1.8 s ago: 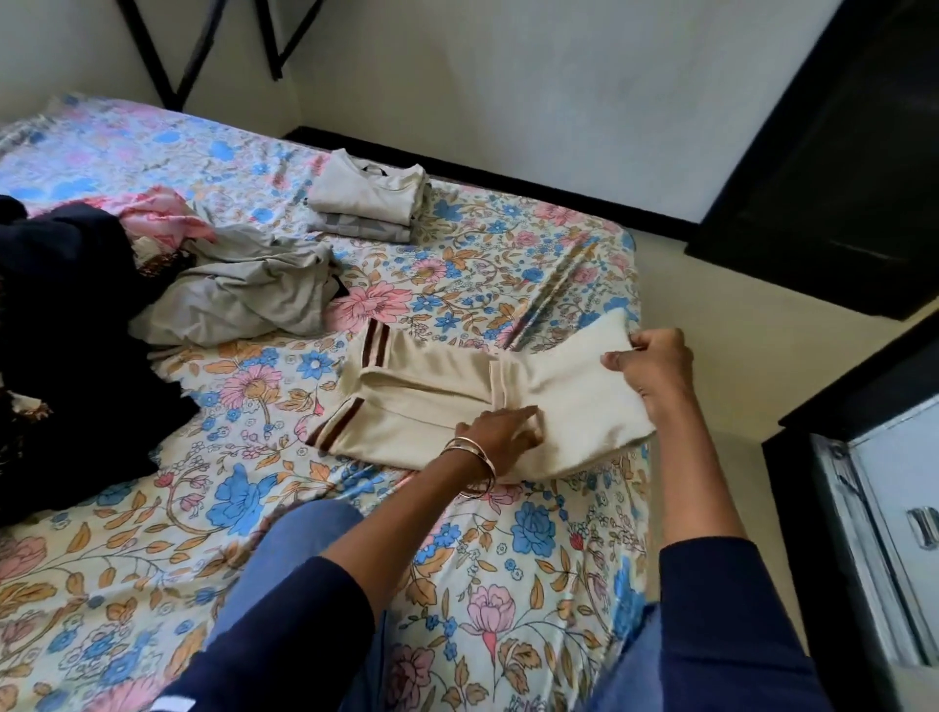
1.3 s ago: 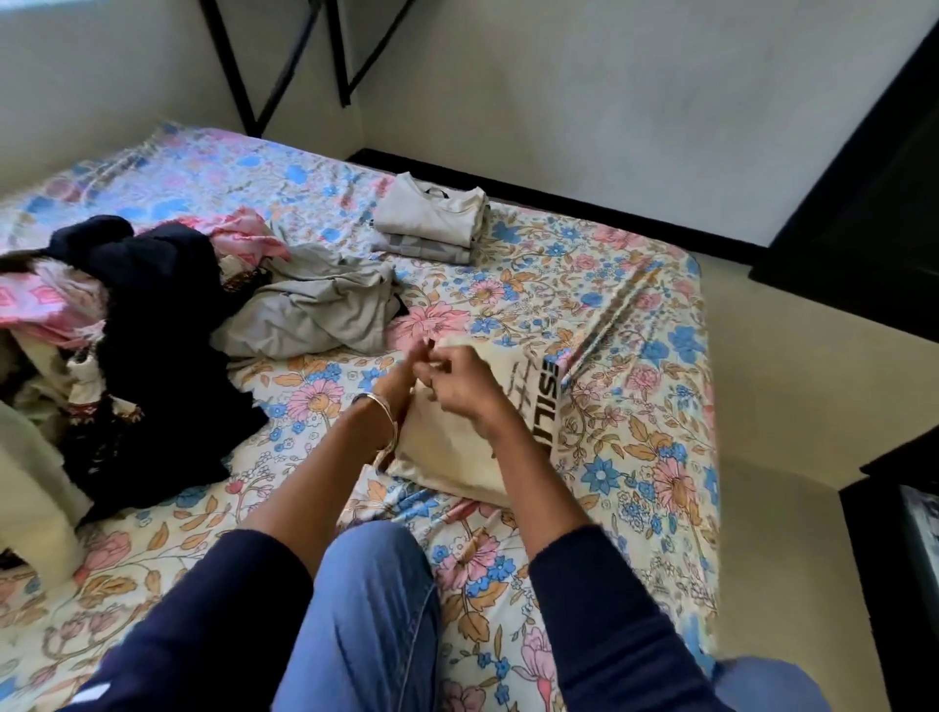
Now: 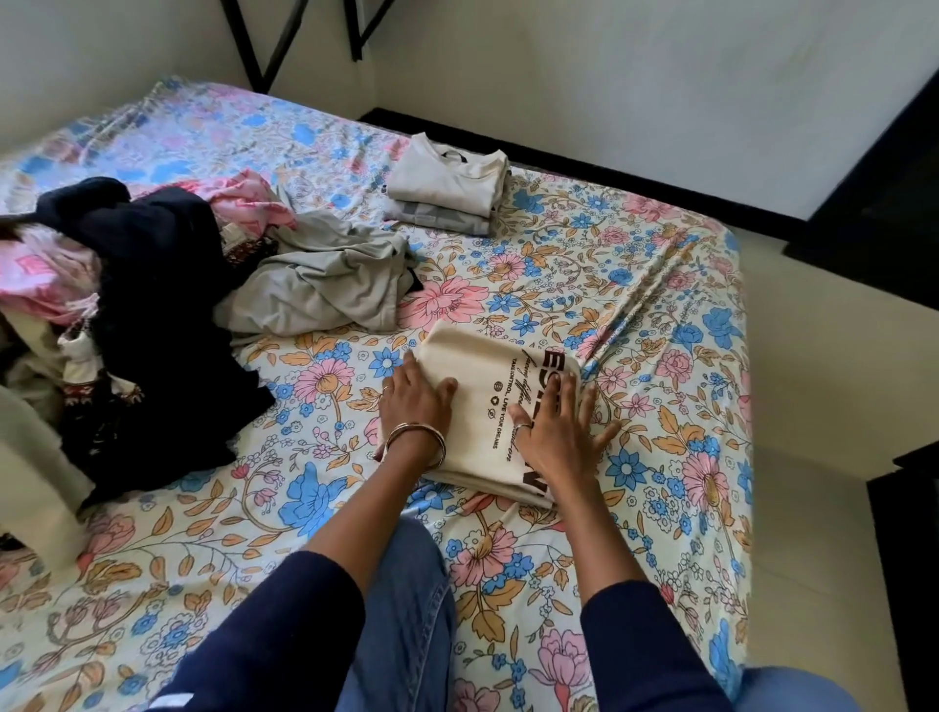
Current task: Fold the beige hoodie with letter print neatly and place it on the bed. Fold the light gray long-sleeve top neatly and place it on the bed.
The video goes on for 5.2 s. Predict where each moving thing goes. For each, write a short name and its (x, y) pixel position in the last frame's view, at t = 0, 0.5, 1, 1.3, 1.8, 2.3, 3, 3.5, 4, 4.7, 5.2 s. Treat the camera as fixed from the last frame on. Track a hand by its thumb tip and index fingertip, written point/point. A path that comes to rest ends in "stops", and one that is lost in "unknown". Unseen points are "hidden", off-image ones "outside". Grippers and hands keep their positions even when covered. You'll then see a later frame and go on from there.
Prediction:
beige top with letter print: (484, 411) (503, 413) (532, 418) (546, 480) (551, 488) (507, 335) (450, 171) (452, 156) (444, 160) stops
light gray top: (323, 279) (323, 279) (323, 279) (323, 279) (323, 279) (323, 279) (323, 279) (323, 279) (334, 263) (299, 267) outside
left hand: (449, 375)/(406, 350) (459, 383)/(439, 393) (460, 250)/(457, 228) (463, 400)/(444, 406) (504, 453)/(484, 449) (448, 301)/(450, 291) (415, 173)/(395, 157) (431, 197)/(439, 171) (286, 263)/(303, 263) (317, 237)/(320, 227) outside
right hand: (519, 403)/(559, 372) (439, 474)/(473, 412) (589, 386)/(579, 380) (618, 461)/(616, 453) (596, 459)/(602, 453) (561, 305)/(568, 277) (482, 171)/(493, 166) (464, 212)/(449, 171) (358, 302)/(372, 289) (362, 181)/(338, 135) (277, 248)/(279, 201)

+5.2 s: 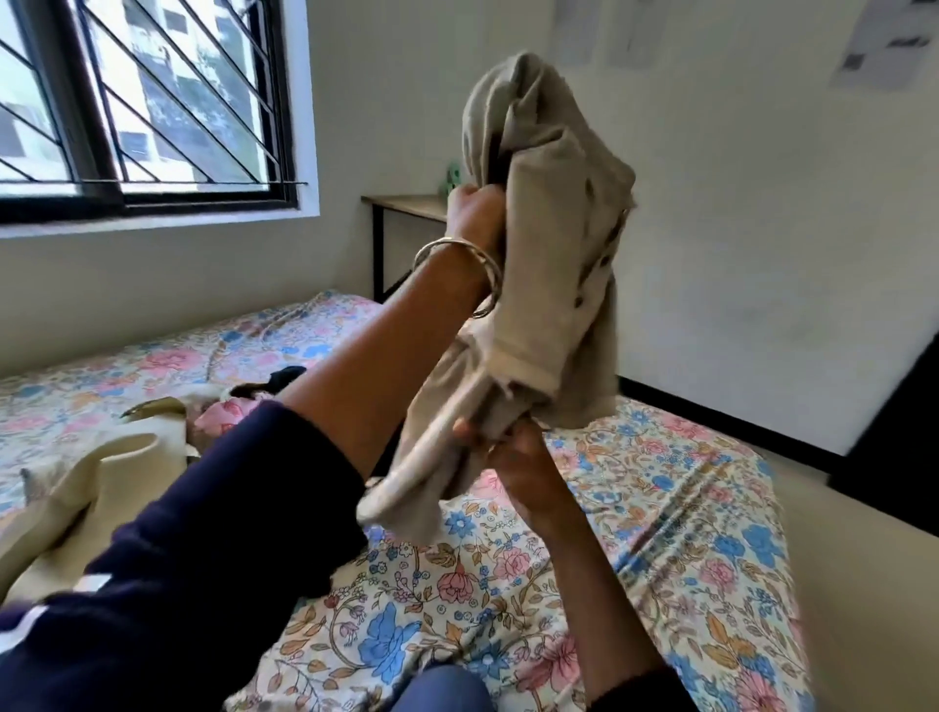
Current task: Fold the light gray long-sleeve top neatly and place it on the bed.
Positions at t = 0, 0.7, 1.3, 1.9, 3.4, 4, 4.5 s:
light gray top: (536, 294) (595, 628) (644, 629) (637, 571) (614, 543) (645, 535) (639, 579)
left hand: (507, 208)/(511, 210) (455, 562)/(439, 511) (507, 496)/(516, 489) (460, 399)/(467, 386) (563, 622)/(561, 578) (519, 513)/(534, 505) (512, 604)/(533, 577)
right hand: (458, 430)/(464, 404) (652, 652)/(669, 626) (759, 584)/(748, 563) (865, 554)/(870, 538) (640, 649)/(637, 614) (851, 689)/(860, 678) (688, 710)/(685, 657)

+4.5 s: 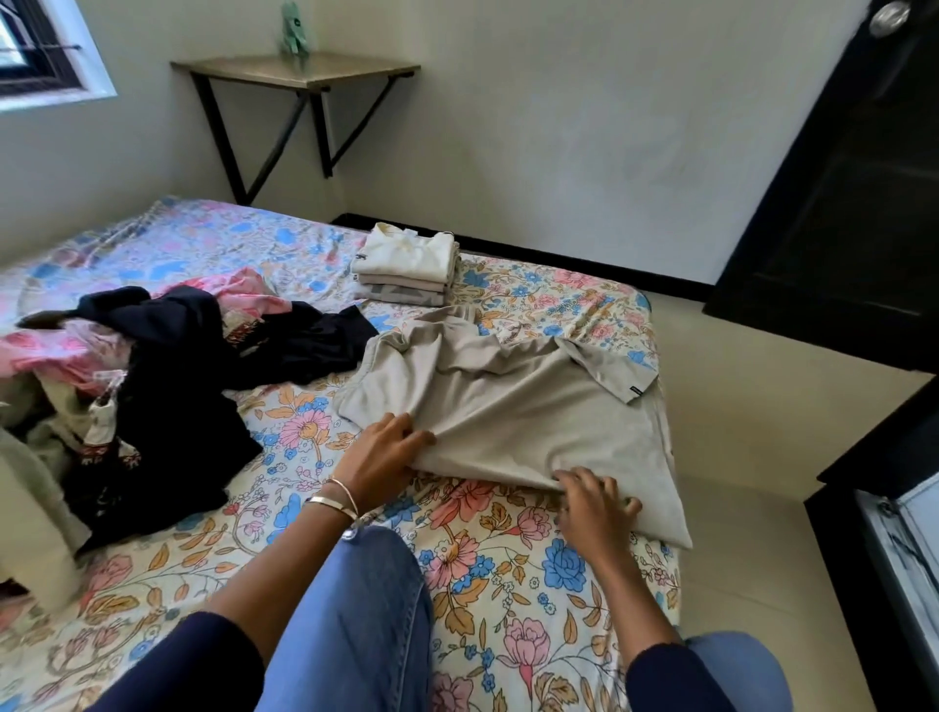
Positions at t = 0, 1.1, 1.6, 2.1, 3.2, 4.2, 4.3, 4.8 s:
light gray top: (514, 411) (524, 422) (501, 423) (505, 428) (498, 438) (492, 443) (492, 443) (513, 424)
left hand: (409, 464)/(424, 436) (358, 380)/(353, 393) (358, 439)/(310, 443) (345, 406)/(345, 406) (311, 462)/(306, 460) (403, 418)/(405, 402) (420, 391)/(430, 372) (458, 324)/(455, 313)
right hand: (570, 503)/(567, 466) (431, 503)/(428, 453) (417, 493)/(413, 464) (355, 484)/(387, 427) (395, 491)/(359, 467) (548, 419)/(556, 404) (568, 396)/(578, 379) (632, 346)/(632, 337)

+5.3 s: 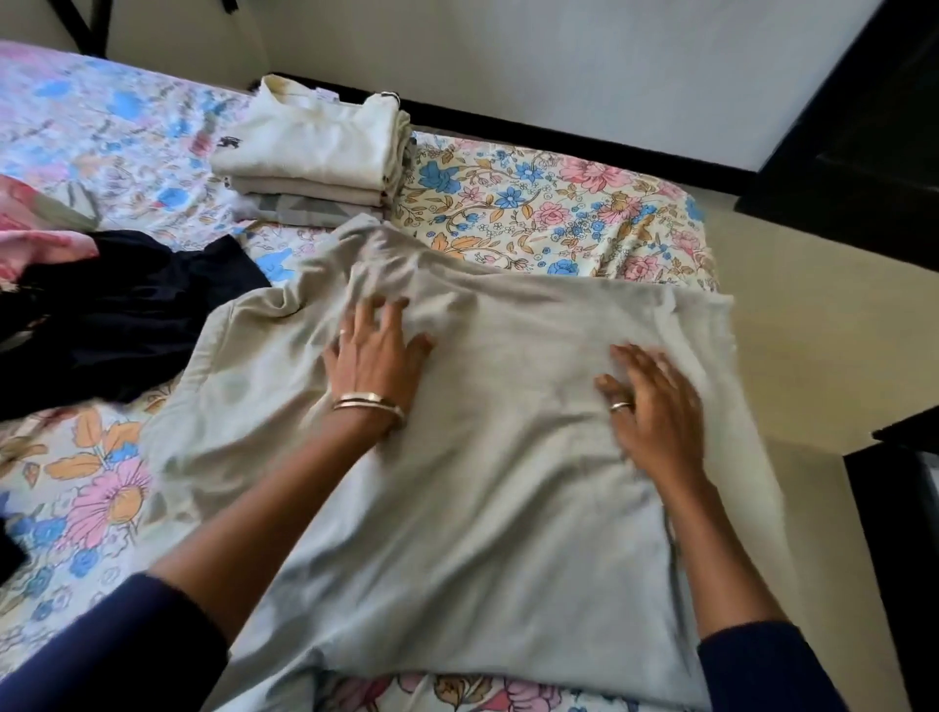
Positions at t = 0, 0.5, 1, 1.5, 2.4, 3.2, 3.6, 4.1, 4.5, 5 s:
light gray top: (491, 462) (479, 456) (461, 499) (469, 524) (479, 546) (478, 443) (494, 449) (510, 473) (498, 466) (497, 461)
left hand: (423, 334)/(400, 300) (424, 491)/(401, 409) (424, 634)/(403, 515) (402, 635)/(401, 577) (192, 624)/(234, 584) (293, 512)/(276, 542) (226, 473)/(210, 473) (200, 487)/(151, 470) (331, 533)/(293, 481) (506, 654)/(514, 559)
right hand: (604, 374)/(617, 347) (537, 507)/(564, 464) (541, 652)/(619, 550) (586, 658)/(567, 637) (826, 696)/(815, 663) (723, 561)/(703, 596) (778, 555)/(814, 553) (876, 655)/(921, 654) (785, 603)/(823, 611) (812, 599)/(833, 609)

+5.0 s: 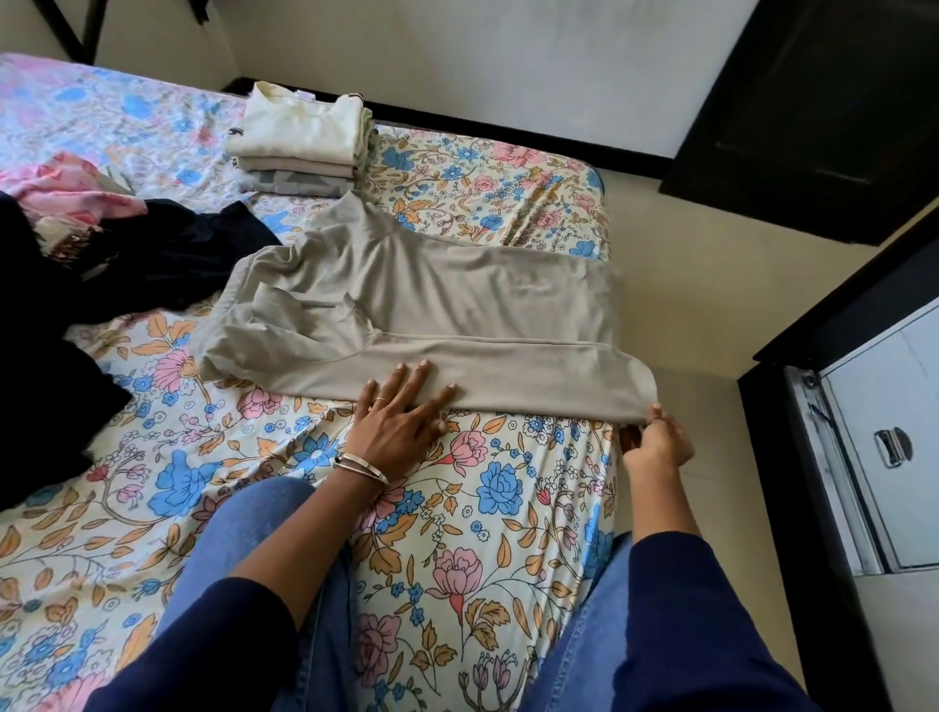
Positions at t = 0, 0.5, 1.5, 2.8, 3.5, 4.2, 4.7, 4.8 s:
left hand: (444, 418)/(450, 378) (451, 421)/(456, 382) (265, 369)/(215, 348) (311, 355)/(310, 317) (316, 353)/(294, 311) (240, 317)/(229, 336) (244, 334)/(236, 308) (245, 332)/(240, 308)
right hand: (644, 409)/(652, 408) (633, 390)/(631, 372) (280, 292)/(288, 280) (358, 296)/(374, 291) (332, 301)/(354, 279) (425, 329)/(405, 316) (393, 275)/(395, 278) (398, 272)/(405, 281)

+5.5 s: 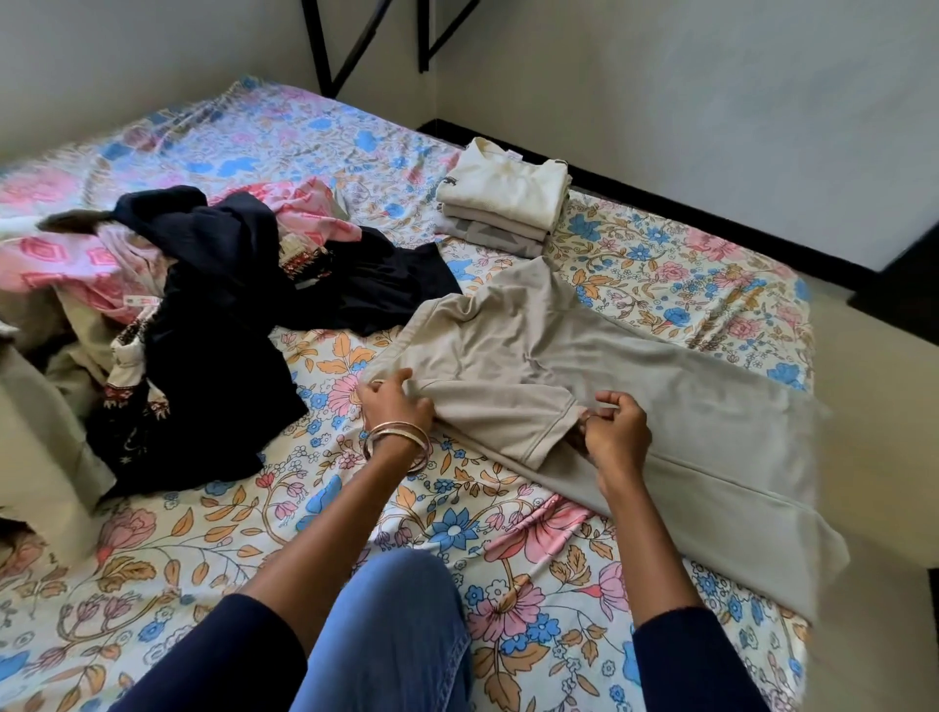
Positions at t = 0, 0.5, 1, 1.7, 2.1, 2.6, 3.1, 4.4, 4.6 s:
light gray top: (609, 411) (607, 406) (607, 415) (619, 422) (622, 417) (617, 423) (629, 426) (602, 436) (601, 446)
left hand: (420, 400)/(405, 374) (553, 458)/(556, 406) (556, 458)/(555, 411) (568, 466)/(567, 419) (592, 350)/(602, 349) (574, 307)/(585, 299) (587, 287)/(576, 290) (489, 398)/(525, 376) (531, 427)/(511, 412)
right hand: (591, 411)/(597, 393) (636, 418)/(633, 420) (697, 452)/(713, 479) (716, 496)/(729, 497) (698, 386)/(701, 369) (693, 381)/(716, 367) (761, 367)/(759, 352) (866, 599)/(856, 540) (834, 609)/(838, 554)

